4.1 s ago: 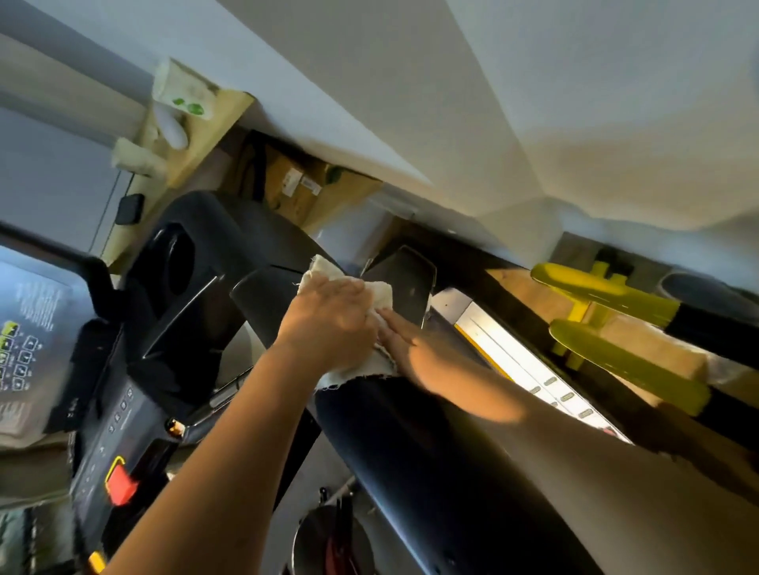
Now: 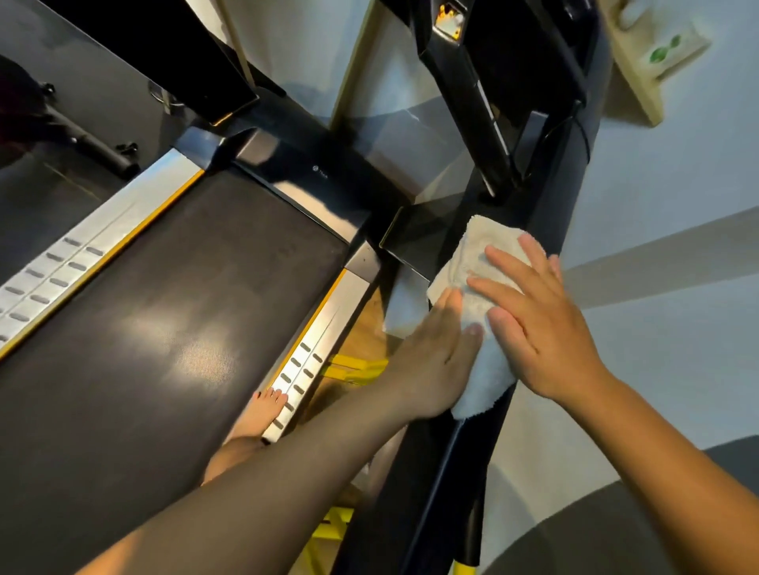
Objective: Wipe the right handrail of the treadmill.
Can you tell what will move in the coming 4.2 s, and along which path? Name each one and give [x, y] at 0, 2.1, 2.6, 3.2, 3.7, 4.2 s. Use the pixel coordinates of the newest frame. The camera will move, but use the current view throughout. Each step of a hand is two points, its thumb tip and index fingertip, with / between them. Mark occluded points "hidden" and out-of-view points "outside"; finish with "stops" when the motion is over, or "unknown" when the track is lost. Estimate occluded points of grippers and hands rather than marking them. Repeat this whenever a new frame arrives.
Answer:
white towel: [484, 311] [435, 360] [490, 306] [525, 284] [532, 290] [492, 304]
left hand: [477, 322]/[463, 301] [425, 394]/[417, 375] [502, 334]/[492, 283] [568, 337]/[579, 291] [569, 262]/[603, 229] [602, 275]/[602, 258]
right hand: [487, 301]/[465, 275] [417, 356]/[417, 348] [507, 333]/[502, 291] [533, 351]/[548, 311] [559, 273]/[581, 259] [521, 292]/[505, 288]

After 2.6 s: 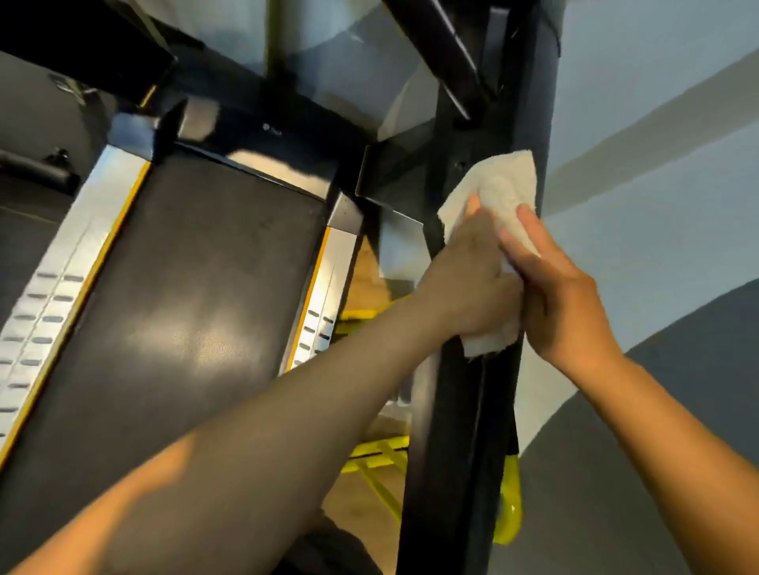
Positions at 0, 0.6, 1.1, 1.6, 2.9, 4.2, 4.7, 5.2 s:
white towel: [492, 237] [520, 205] [528, 210] [489, 230] [524, 256] hidden [521, 336] [513, 353]
left hand: [508, 261]/[488, 213] [569, 246]/[571, 198] [560, 174]/[588, 129] [592, 177]/[588, 158] [578, 180]/[567, 161] [561, 219]/[538, 212] [550, 213]/[535, 211] [549, 214]/[531, 212]
right hand: [515, 260]/[502, 221] [538, 267]/[545, 225] [551, 186]/[568, 165] [515, 212]/[497, 211] [538, 241]/[535, 218] unknown

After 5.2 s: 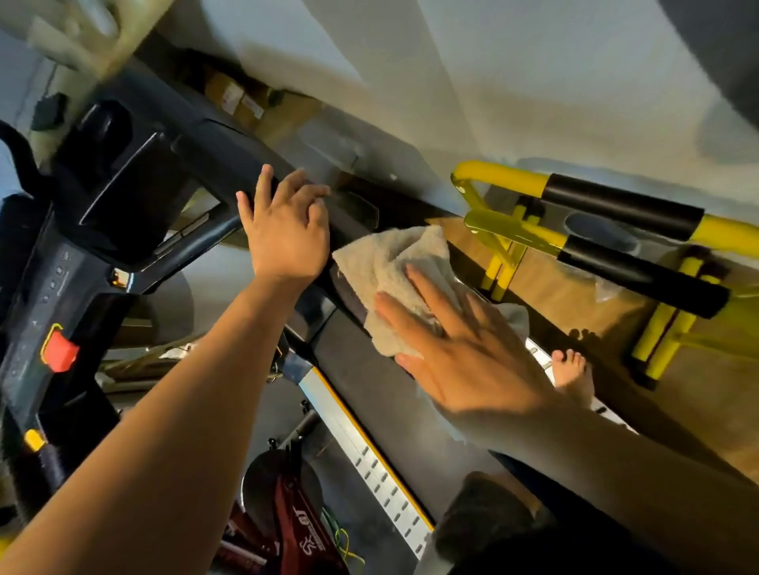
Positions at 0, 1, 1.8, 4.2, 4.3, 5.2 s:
white towel: [415, 302] [365, 225] [339, 221] [452, 299] [475, 318] [552, 443]
left hand: [310, 200]/[327, 189] [319, 199]/[330, 185] [311, 191]/[294, 160] [306, 180]/[316, 183] [312, 192]/[323, 189] [467, 319]/[453, 273]
right hand: [398, 344]/[390, 291] [346, 215]/[339, 205] [330, 189]/[321, 180] [471, 294]/[467, 294] [474, 310]/[468, 307] [521, 411]/[520, 347]

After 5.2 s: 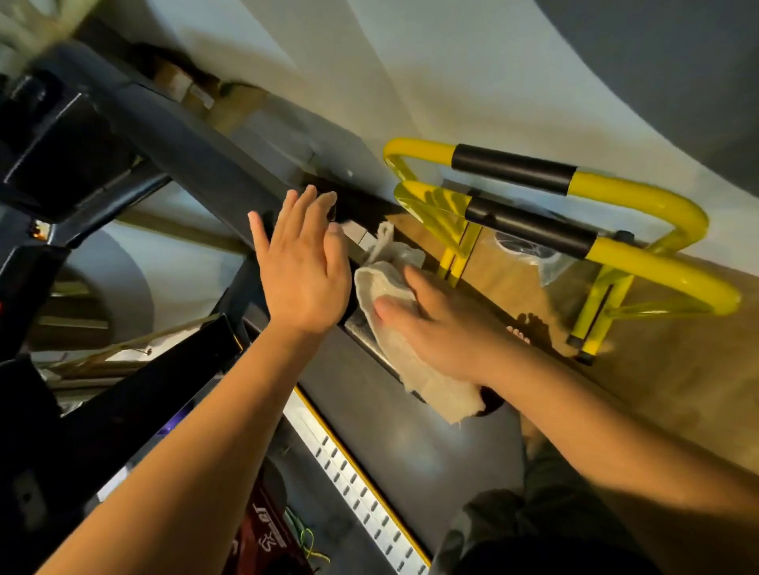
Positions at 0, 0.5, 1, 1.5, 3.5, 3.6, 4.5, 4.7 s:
white towel: [409, 332] [430, 328] [369, 283] [244, 189] [388, 346] [345, 324] [401, 371] [442, 401]
left hand: [328, 221]/[331, 194] [320, 223]/[326, 202] [279, 214]/[293, 182] [218, 177]/[236, 151] unknown
right hand: [373, 297]/[389, 259] [423, 308]/[413, 310] [351, 350]/[340, 295] [241, 219]/[241, 175] [408, 389]/[407, 354] [333, 357]/[321, 330] [410, 389]/[405, 309] [468, 415]/[465, 350]

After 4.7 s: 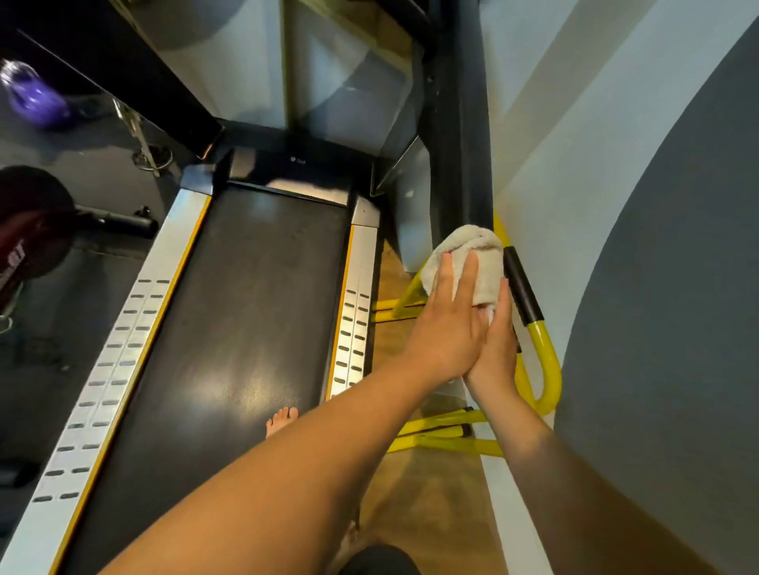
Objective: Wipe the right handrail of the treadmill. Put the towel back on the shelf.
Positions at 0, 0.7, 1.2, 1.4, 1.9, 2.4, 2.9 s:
white towel: [467, 279] [348, 198] outside outside outside outside outside
left hand: [484, 306]/[468, 253] [336, 198]/[344, 148] outside outside outside outside outside
right hand: [482, 291]/[497, 277] [384, 183]/[371, 186] outside outside outside outside outside

